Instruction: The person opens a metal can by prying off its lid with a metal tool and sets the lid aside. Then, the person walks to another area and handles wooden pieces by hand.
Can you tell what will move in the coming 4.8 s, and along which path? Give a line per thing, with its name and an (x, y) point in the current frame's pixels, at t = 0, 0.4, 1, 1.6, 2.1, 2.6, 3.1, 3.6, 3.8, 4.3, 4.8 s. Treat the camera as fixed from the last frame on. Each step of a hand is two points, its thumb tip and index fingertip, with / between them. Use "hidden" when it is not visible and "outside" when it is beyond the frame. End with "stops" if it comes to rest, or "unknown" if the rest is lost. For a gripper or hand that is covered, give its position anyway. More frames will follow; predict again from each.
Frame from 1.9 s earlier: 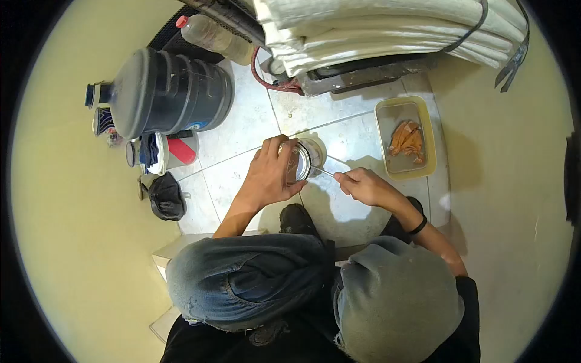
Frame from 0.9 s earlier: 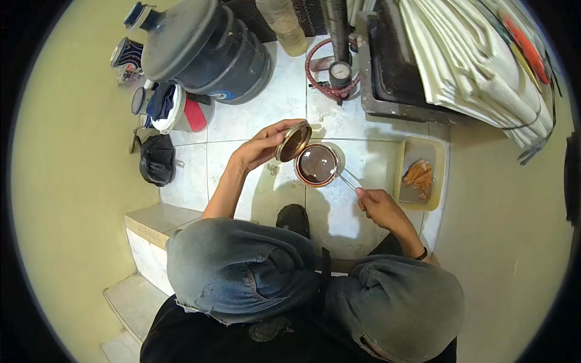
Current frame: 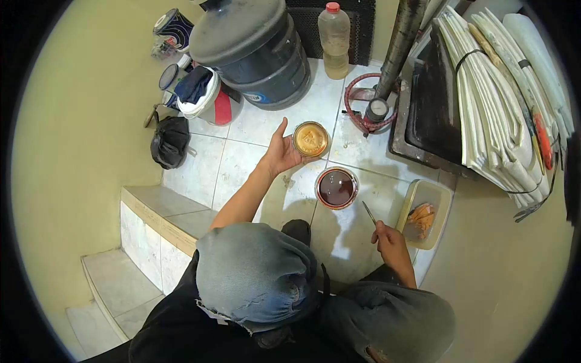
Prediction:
small metal can of brown varnish: (337, 188) (337, 188) (335, 189) (354, 191) (363, 191) (375, 193) (375, 193) (375, 193) (376, 193) (376, 193) (392, 203)
screwdriver with orange handle: (376, 223) (380, 228) (404, 238) (418, 245) (412, 211) (426, 160) (422, 144) stops
left hand: (287, 117)/(318, 128) (302, 124)/(301, 139) (329, 210)/(330, 168) (349, 210)/(349, 172) (359, 210)/(356, 172) (370, 211)/(365, 173) (373, 211)/(369, 173) (363, 214)/(358, 170) (364, 211)/(363, 172) (372, 213)/(379, 176) (387, 221)/(392, 183)
right hand: (378, 222)/(376, 242) (382, 230)/(378, 248) (410, 236)/(397, 252) (418, 252)/(417, 248) (414, 219)/(417, 210) (423, 171)/(427, 158) (427, 167)/(427, 148) (428, 193)/(442, 182) (440, 223)/(456, 216) (434, 241)/(436, 241) (437, 244)/(437, 244)

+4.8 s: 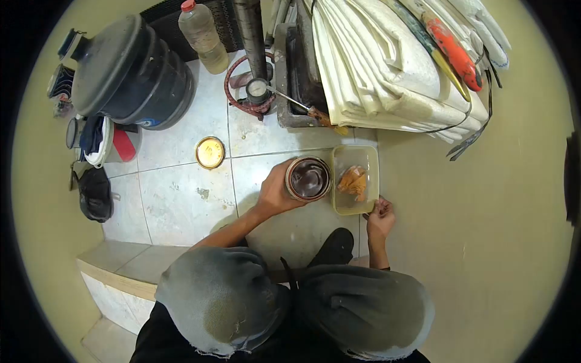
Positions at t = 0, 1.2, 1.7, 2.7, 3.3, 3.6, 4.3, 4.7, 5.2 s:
small round metal lid: (210, 152) (212, 151) (207, 153) (88, 139) stops
screwdriver with orange handle: (310, 111) (310, 111) (310, 111) (181, 152) (91, 120) (94, 124) hidden hidden hidden
yellow plastic tub with rag: (355, 180) (290, 207) stops
left hand: (309, 199)/(298, 160) (222, 167)/(193, 137) (210, 169)/(191, 133) (82, 177)/(62, 167) (131, 242)/(116, 224) (131, 241)/(114, 222) (151, 238)/(139, 218) (157, 337)/(173, 328) unknown
right hand: (377, 200)/(376, 200) (325, 144)/(334, 123) (325, 149)/(337, 128) (188, 166)/(192, 154) (90, 130)/(91, 123) (95, 134)/(93, 125) (92, 211)/(93, 203) outside/(423, 303) unknown

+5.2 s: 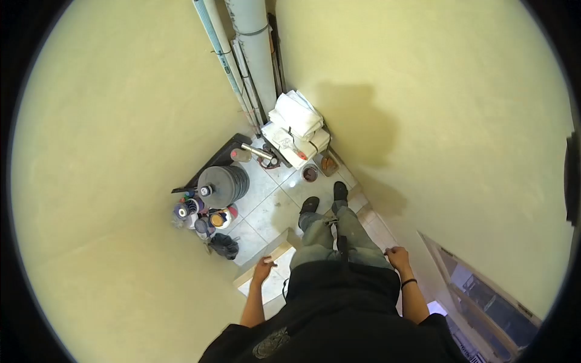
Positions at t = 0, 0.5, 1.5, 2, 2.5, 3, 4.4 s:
left hand: (273, 262)/(271, 257) (250, 232)/(250, 226) (390, 250)/(389, 245) (415, 280)/(414, 276) (428, 305)/(427, 302) (434, 313)/(433, 311) (432, 329)/(435, 324)
right hand: (384, 249)/(387, 251) (360, 300)/(365, 302) (372, 305)/(367, 305) (361, 292)/(355, 291) (392, 328)/(388, 326) (405, 339)/(402, 338) (367, 331)/(366, 328)

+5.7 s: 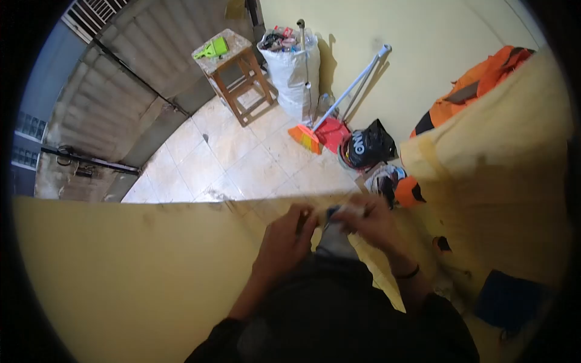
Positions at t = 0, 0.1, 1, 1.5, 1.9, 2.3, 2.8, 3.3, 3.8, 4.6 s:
small wooden paintbrush: (323, 216) (313, 218) (251, 139) (272, 67) (286, 61) (284, 70) (299, 132) (281, 151) (268, 85) (207, 35)
blue and white brush wrapper: (349, 211) (374, 207) (382, 128) hidden hidden hidden hidden hidden hidden hidden
left hand: (313, 222)/(308, 212) (313, 225)/(308, 213) (265, 138)/(265, 142) (271, 53)/(273, 58) (268, 33)/(275, 41) (288, 59)/(291, 68) (287, 137)/(311, 116) (279, 160)/(277, 144) (252, 91)/(251, 86) (209, 29)/(214, 35)
right hand: (335, 216)/(338, 217) (362, 205)/(363, 210) (378, 125)/(381, 129) (278, 72)/(276, 79) (287, 63)/(285, 70) (286, 76)/(284, 80) (296, 138)/(299, 141) (291, 152)/(292, 157) (275, 88)/(277, 94) (263, 39)/(268, 41)

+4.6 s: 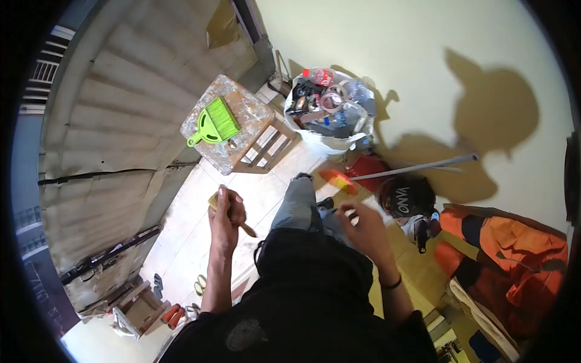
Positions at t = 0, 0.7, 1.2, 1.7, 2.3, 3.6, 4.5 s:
small wooden paintbrush: (227, 212) (189, 141) (219, 105) (319, 135) (396, 333) outside outside
long flat wooden stick: (315, 117) (312, 101) (326, 90) (382, 152) outside outside outside
left hand: (220, 189)/(237, 200) (200, 128)/(203, 137) (242, 107)/(239, 104) (328, 145)/(340, 141) (390, 341)/(390, 335) outside outside
right hand: (338, 212)/(343, 205) (295, 123)/(297, 118) (364, 135)/(368, 138) (413, 221)/(415, 220) (398, 351)/(398, 349) outside outside

